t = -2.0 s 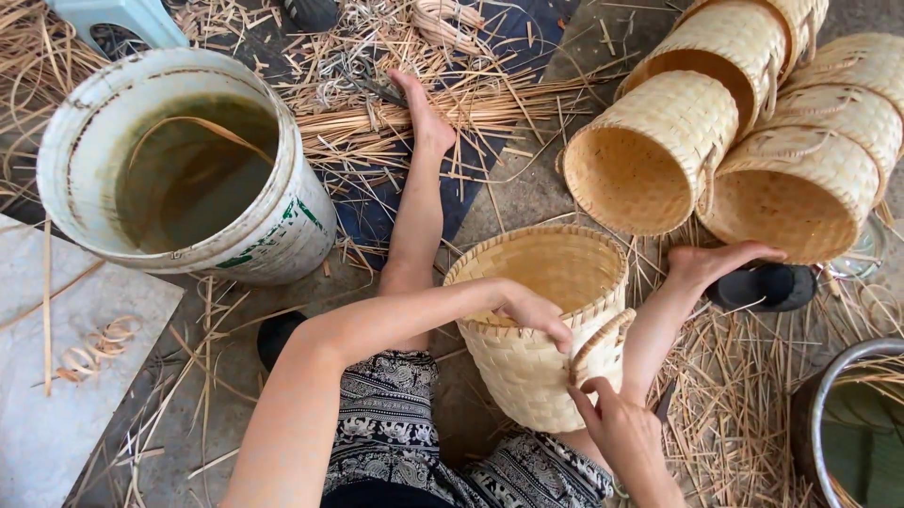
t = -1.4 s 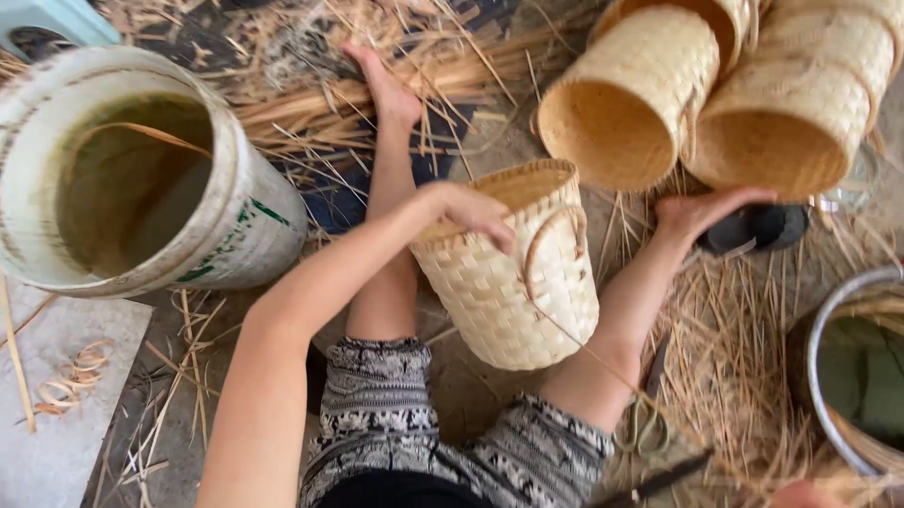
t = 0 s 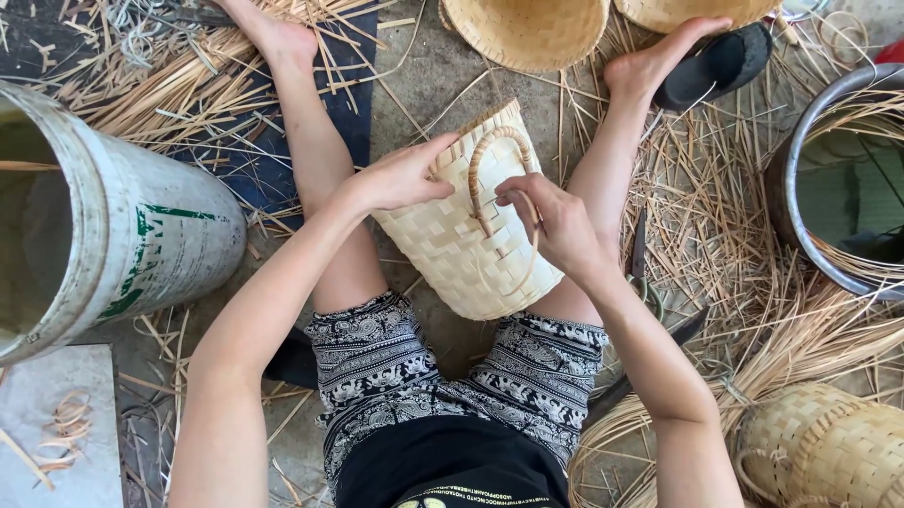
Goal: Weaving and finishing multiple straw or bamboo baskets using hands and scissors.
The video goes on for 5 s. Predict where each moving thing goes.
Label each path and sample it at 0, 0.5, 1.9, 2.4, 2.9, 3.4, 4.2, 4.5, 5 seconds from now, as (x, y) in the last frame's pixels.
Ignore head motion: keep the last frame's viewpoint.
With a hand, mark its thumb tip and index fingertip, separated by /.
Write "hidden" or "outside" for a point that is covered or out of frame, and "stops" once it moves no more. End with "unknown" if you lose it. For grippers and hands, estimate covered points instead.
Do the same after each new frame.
woven bamboo basket with handles: (469, 214) (469, 218) (517, 200) (508, 202) (514, 189) (460, 173) (497, 175) (502, 179) (448, 135)
thin bamboo binding strip: (528, 265) (514, 261) (492, 250) (488, 243) (475, 252) (474, 234) (467, 246) (470, 228) (454, 122)
left hand: (449, 191)/(459, 135) (452, 194)/(459, 135) (477, 297)/(476, 295) (476, 300)/(474, 299) (466, 298)/(471, 282) (456, 276)/(470, 250) (457, 276)/(465, 252) (461, 275)/(472, 250) (472, 211)/(474, 206)
right hand: (508, 198)/(504, 188) (504, 196)/(499, 193) (489, 227)/(487, 235) (487, 224)/(488, 227) (497, 217)/(494, 209) (494, 234)/(502, 235) (491, 254)/(487, 251) (489, 225)/(485, 224) (531, 185)/(539, 187)

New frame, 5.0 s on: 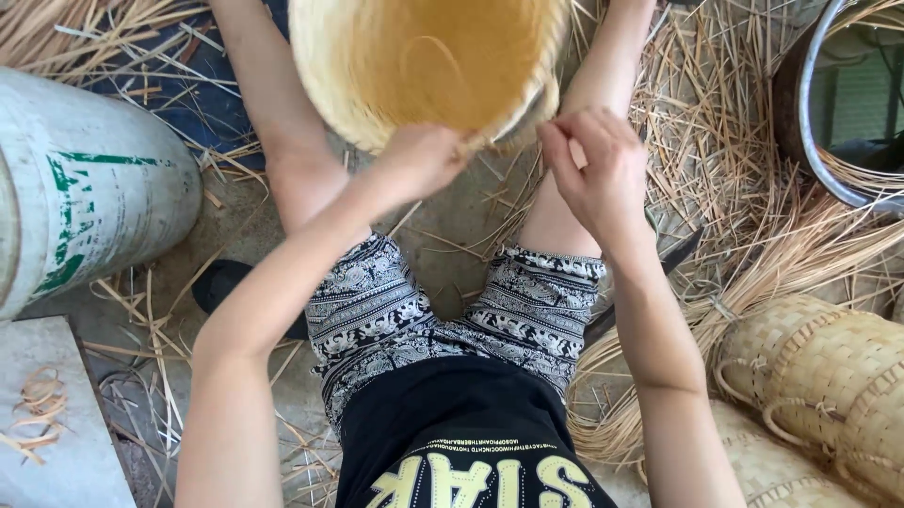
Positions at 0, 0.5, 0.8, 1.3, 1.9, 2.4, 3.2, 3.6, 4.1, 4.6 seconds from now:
woven bamboo basket with handles: (427, 68) (433, 76) (439, 84) (472, 113) (420, 89) (487, 150) (479, 152) (466, 161) (487, 151) (466, 138)
thin bamboo binding strip: (435, 54) (514, 179) (521, 173) (446, 160) (557, 118) (564, 128) (502, 181) (495, 188) (505, 186) (585, 227)
left hand: (461, 159)/(462, 153) (453, 139)/(448, 133) (456, 189)/(472, 162) (461, 220)/(473, 191) (428, 176)/(436, 163) (448, 189)/(462, 175) (448, 194)/(459, 182) (455, 207)/(471, 189) (456, 194)/(465, 181) (411, 175)/(426, 159)
right hand: (531, 130)/(540, 131) (549, 210)/(547, 218) (546, 182)/(550, 170) (458, 172)/(470, 167) (515, 176)/(508, 168) (516, 171)/(520, 164) (493, 190)/(509, 175) (493, 192)/(511, 174) (522, 195)/(513, 210) (675, 260)/(661, 258)

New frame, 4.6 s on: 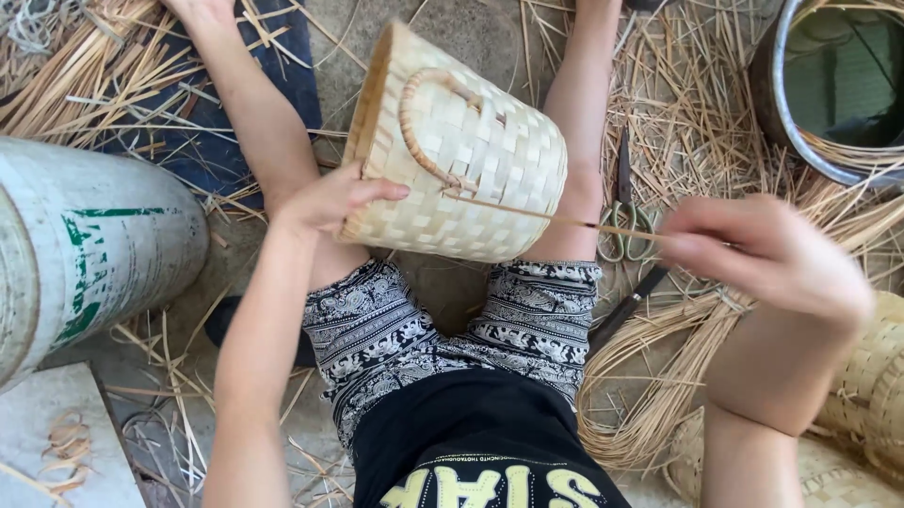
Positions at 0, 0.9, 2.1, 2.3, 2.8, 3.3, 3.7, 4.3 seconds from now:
woven bamboo basket with handles: (452, 148) (425, 137) (446, 140) (445, 142) (443, 141) (451, 149) (459, 150) (472, 146)
thin bamboo binding strip: (565, 220) (462, 215) (412, 163) (441, 168) (471, 96) (456, 166) (460, 167) (468, 177)
left hand: (403, 189)/(416, 172) (424, 200)/(420, 199) (452, 242)/(453, 231) (451, 240)/(454, 214) (451, 237)/(456, 209) (452, 240)/(449, 210) (453, 245)/(450, 210) (455, 237)/(453, 211)
right hand: (659, 244)/(647, 245) (521, 191)/(491, 175) (436, 192)/(439, 176) (458, 182)/(468, 162) (460, 151)/(444, 131) (451, 141)/(455, 146) (455, 145)/(461, 150) (464, 153)/(469, 154)

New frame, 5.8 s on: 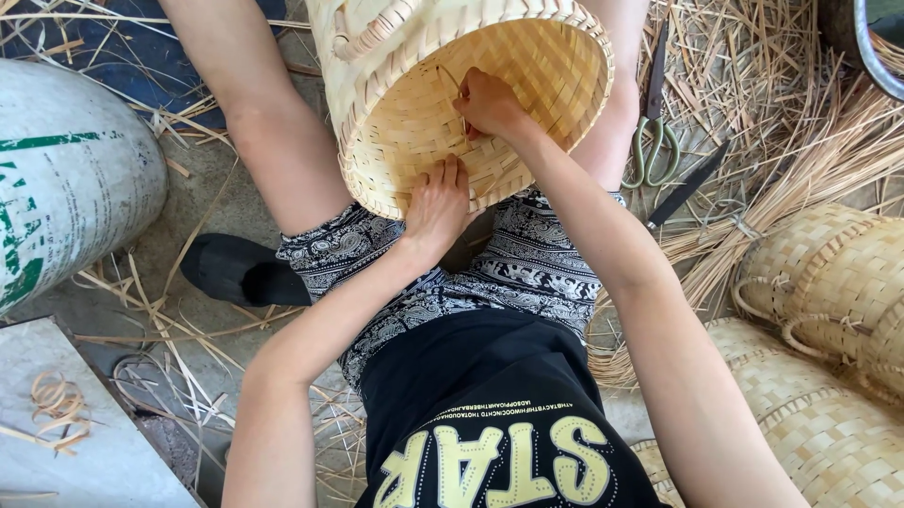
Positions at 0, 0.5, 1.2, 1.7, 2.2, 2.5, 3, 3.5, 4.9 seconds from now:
woven bamboo basket with handles: (463, 93) (474, 98) (474, 96) (474, 98) (440, 80) (475, 67) (489, 69) (494, 70) (491, 59)
thin bamboo binding strip: (458, 102) (464, 115) (463, 117) (458, 114) (461, 128) (463, 130) (457, 128) (460, 132) (553, 202)
left hand: (475, 213)/(455, 163) (476, 211)/(458, 164) (484, 213)/(464, 162) (482, 217)/(465, 165) (466, 210)/(440, 171) (456, 219)/(420, 180) (446, 213)/(416, 183) (436, 205)/(415, 185) (525, 181)/(506, 130)
right hand: (456, 97)/(467, 93) (463, 96)/(471, 90) (457, 112)/(466, 104) (458, 102)/(464, 96) (475, 160)/(475, 152) (465, 185)/(472, 173) (466, 191)/(454, 177) (464, 194)/(449, 184) (509, 117)/(525, 113)

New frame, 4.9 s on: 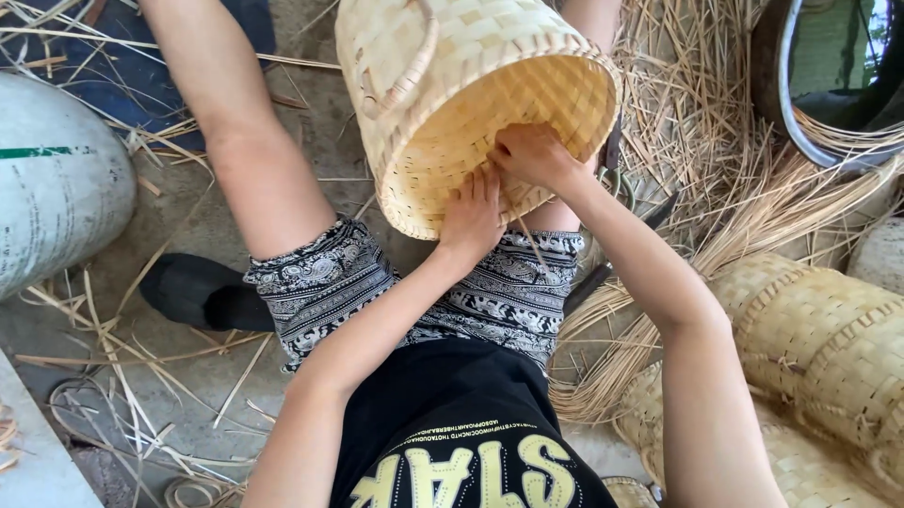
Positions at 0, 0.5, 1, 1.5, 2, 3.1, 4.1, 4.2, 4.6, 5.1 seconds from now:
woven bamboo basket with handles: (477, 102) (474, 104) (450, 114) (452, 114) (460, 112) (417, 116) (421, 79) (432, 78) (440, 78) (449, 68)
thin bamboo binding strip: (528, 237) (522, 244) (503, 215) (511, 216) (502, 242) hidden (444, 218) (452, 214) (470, 203) (433, 106)
green-handled scissors: (613, 167) (613, 167) (613, 167) (613, 167) (613, 167) (626, 195) (585, 183) (566, 174) (548, 159) (635, 114)
left hand: (503, 216)/(489, 167) (500, 209)/(488, 168) (499, 211)/(489, 159) (498, 214)/(489, 154) (498, 204)/(488, 156) (378, 103)/(370, 81) (441, 156)/(438, 134) (441, 152)/(436, 127) (451, 148)/(440, 118) (462, 156)/(432, 82)
right hand: (492, 155)/(506, 153) (479, 151)/(494, 148) (509, 191)/(518, 177) (515, 216)/(536, 216) (497, 271)/(512, 284) (610, 203)/(642, 204) (624, 211)/(653, 174) (606, 197)/(635, 160) (588, 170)/(612, 143) (656, 170)/(694, 150)

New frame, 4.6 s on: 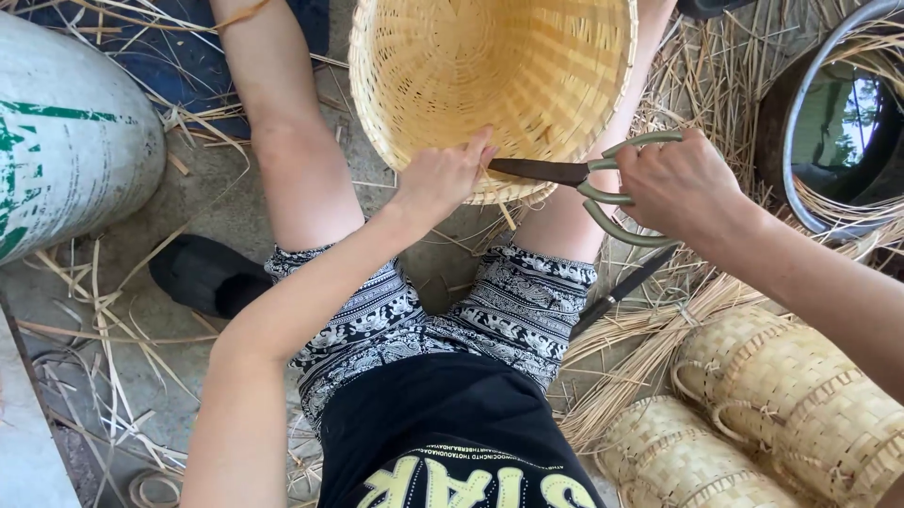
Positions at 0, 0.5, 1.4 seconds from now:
woven bamboo basket with handles: (492, 87) (506, 77) (468, 159)
thin bamboo binding strip: (503, 209) (485, 112) hidden
green-handled scissors: (586, 175) (669, 141) (652, 206)
left hand: (492, 154)/(485, 125) (505, 162)/(486, 89) (475, 117)/(467, 33)
right hand: (623, 190)/(649, 167) (685, 198)/(723, 183) (630, 215)/(638, 207)

